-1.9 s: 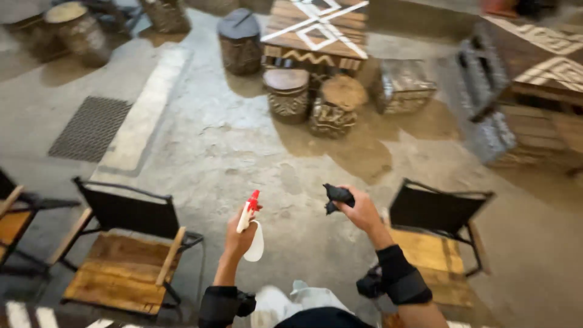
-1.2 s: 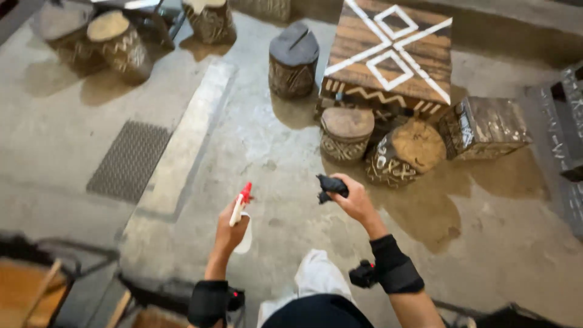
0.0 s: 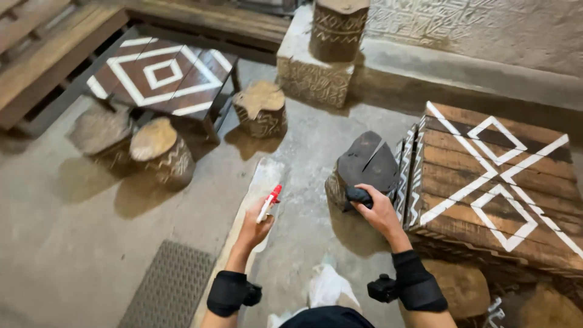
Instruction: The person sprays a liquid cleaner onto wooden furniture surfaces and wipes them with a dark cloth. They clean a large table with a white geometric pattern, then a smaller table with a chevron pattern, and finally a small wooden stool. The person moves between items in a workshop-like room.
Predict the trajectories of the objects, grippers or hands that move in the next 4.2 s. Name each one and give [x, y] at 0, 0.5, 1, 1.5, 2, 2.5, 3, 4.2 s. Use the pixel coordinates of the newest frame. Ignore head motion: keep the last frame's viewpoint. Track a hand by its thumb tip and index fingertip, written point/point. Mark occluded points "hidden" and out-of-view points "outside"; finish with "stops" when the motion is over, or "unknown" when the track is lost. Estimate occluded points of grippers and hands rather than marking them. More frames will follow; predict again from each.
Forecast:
white spray bottle with red nozzle: [267, 210] [294, 108] [291, 47] [312, 15] outside outside outside outside
dark cleaning cloth: [358, 196] [368, 93] [344, 38] [359, 8] outside outside outside outside
left hand: [269, 217]/[274, 199] [298, 111]/[300, 97] [293, 50]/[298, 40] [314, 17]/[318, 9] outside outside outside outside
right hand: [353, 202]/[357, 187] [366, 97]/[370, 87] [342, 41]/[347, 34] [357, 10]/[363, 4] outside outside outside outside

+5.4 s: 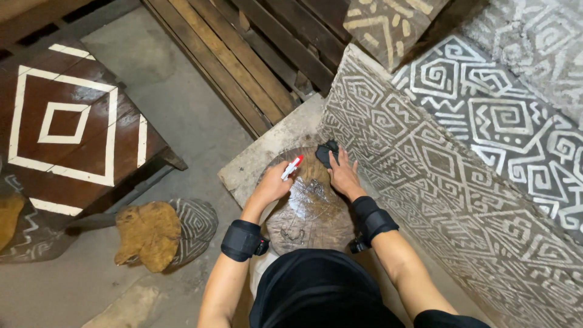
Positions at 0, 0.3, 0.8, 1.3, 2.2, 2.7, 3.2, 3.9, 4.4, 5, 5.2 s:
white spray bottle with red nozzle: [288, 173] [284, 179] [273, 178] [272, 182] [237, 189] [228, 201] [225, 212] [257, 254] [244, 257] [230, 237] [223, 237]
dark cleaning cloth: [327, 152] [337, 170] [342, 155] [320, 156] [314, 161] [299, 192] [263, 203] [307, 231] [280, 232] [261, 209] [291, 182]
left hand: [291, 176]/[288, 172] [284, 185]/[290, 174] [275, 185]/[281, 172] [273, 189]/[280, 174] [238, 193]/[243, 185] [230, 203]/[232, 197] [229, 214]/[232, 203] [254, 261]/[260, 252] [245, 264]/[249, 251] [229, 244]/[235, 229] [223, 242]/[228, 226]
right hand: [329, 169]/[330, 151] [338, 190]/[342, 169] [344, 168]/[338, 149] [316, 173]/[315, 155] [310, 179]/[312, 160] [294, 212]/[293, 192] [264, 224]/[257, 207] [311, 252]/[307, 232] [286, 257]/[278, 238] [265, 228]/[256, 212] [285, 197]/[283, 180]

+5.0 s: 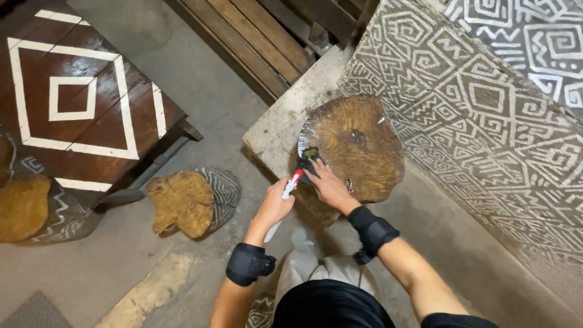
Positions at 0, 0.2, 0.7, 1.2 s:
white spray bottle with red nozzle: [289, 190] [282, 190] [307, 188] [338, 191]
dark cleaning cloth: [309, 163] [335, 134] [371, 164] [382, 171]
left hand: [290, 196]/[293, 182] [283, 194]/[285, 179] [304, 193]/[308, 183] [336, 198]/[339, 185]
right hand: [314, 181]/[304, 166] [330, 150]/[326, 133] [373, 183]/[369, 164] [386, 190]/[380, 173]

